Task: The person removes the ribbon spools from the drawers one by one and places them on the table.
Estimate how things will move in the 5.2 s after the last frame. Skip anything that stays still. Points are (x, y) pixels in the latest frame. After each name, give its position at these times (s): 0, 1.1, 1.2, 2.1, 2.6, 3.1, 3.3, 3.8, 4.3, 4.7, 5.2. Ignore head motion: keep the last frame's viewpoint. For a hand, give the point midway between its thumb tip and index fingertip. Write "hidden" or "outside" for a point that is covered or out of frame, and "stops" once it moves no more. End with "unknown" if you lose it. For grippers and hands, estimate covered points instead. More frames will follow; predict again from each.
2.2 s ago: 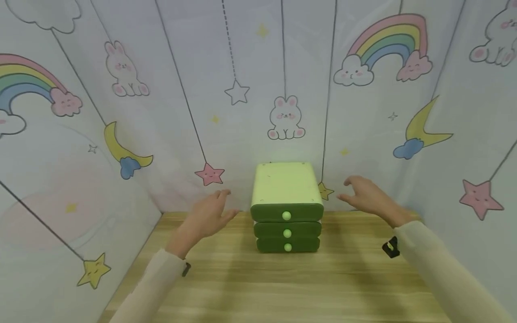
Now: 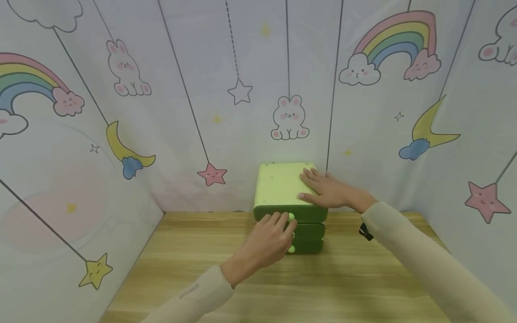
green top drawer with round knob: (292, 214) (292, 214) (292, 214) (291, 214) (291, 218) (291, 221) (292, 223) (293, 226) (294, 230) (294, 234) (294, 238)
left hand: (287, 227) (287, 218) (287, 217) (287, 216) (287, 219) (287, 223) (288, 225) (289, 231) (290, 237) (290, 243) (290, 251)

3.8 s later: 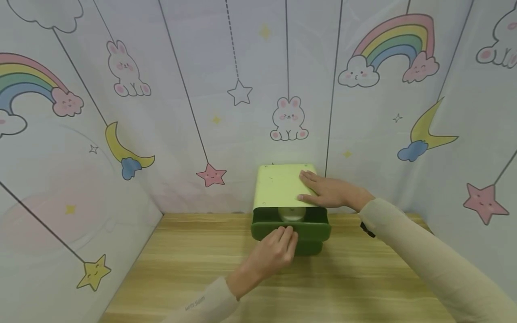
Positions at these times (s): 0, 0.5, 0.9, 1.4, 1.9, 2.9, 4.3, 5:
green top drawer with round knob: (292, 227) (293, 231) (293, 236) (292, 239) (292, 242) stops
left hand: (288, 232) (289, 239) (289, 244) (289, 253) (288, 259) (290, 263) (288, 240) (291, 234)

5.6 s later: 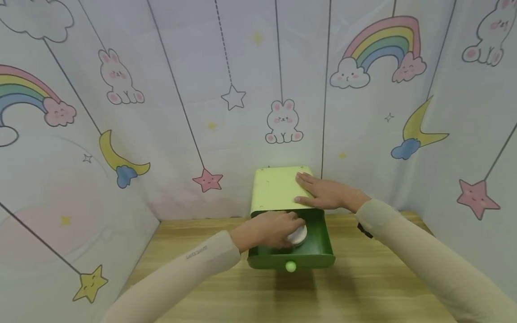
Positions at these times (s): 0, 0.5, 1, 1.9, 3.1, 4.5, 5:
cream ribbon spool: (294, 232) (294, 232) (293, 235) (289, 226) (240, 216) (223, 225) (228, 230)
left hand: (293, 233) (294, 233) (292, 236) (290, 225) (241, 215) (224, 226) (228, 229)

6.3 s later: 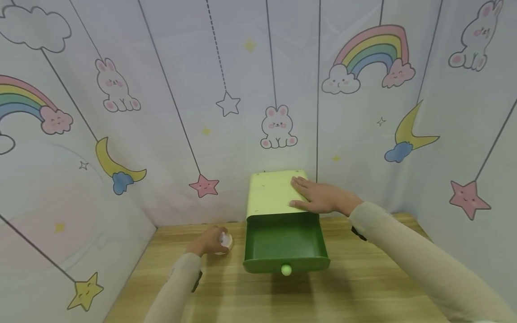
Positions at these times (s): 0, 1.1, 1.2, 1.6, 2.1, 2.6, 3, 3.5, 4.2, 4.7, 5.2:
left hand: (224, 239) (226, 224) (226, 222) (233, 219) (248, 220) (272, 242) (285, 270) (288, 279) (288, 276) (289, 274) (287, 266)

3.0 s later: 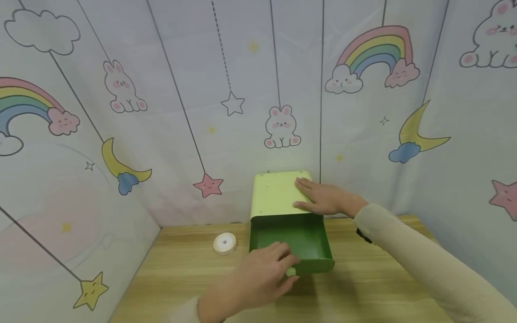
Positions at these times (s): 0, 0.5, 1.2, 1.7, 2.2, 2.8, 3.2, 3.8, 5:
green top drawer with round knob: (291, 249) (291, 249) (291, 247) (291, 247) (291, 244) (290, 241) (290, 238) (289, 230) (287, 220)
left hand: (292, 268) (294, 277) (294, 273) (295, 272) (293, 264) (291, 258) (288, 247) (287, 234) (284, 222)

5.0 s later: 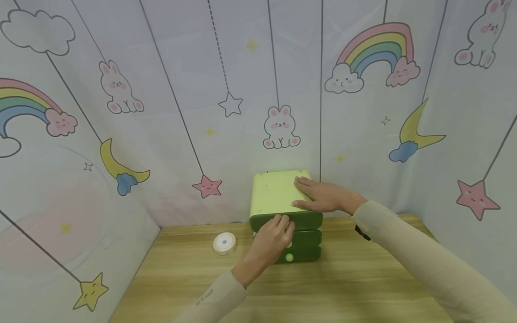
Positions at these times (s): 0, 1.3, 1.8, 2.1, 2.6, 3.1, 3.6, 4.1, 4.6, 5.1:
green middle drawer with round knob: (294, 239) (294, 239) (294, 239) (287, 239) (286, 241) (285, 243) (285, 249) (285, 256) (283, 263) (283, 270)
left hand: (283, 224) (287, 230) (288, 244) (285, 242) (284, 242) (286, 242) (286, 252) (287, 264) (288, 278) (290, 287)

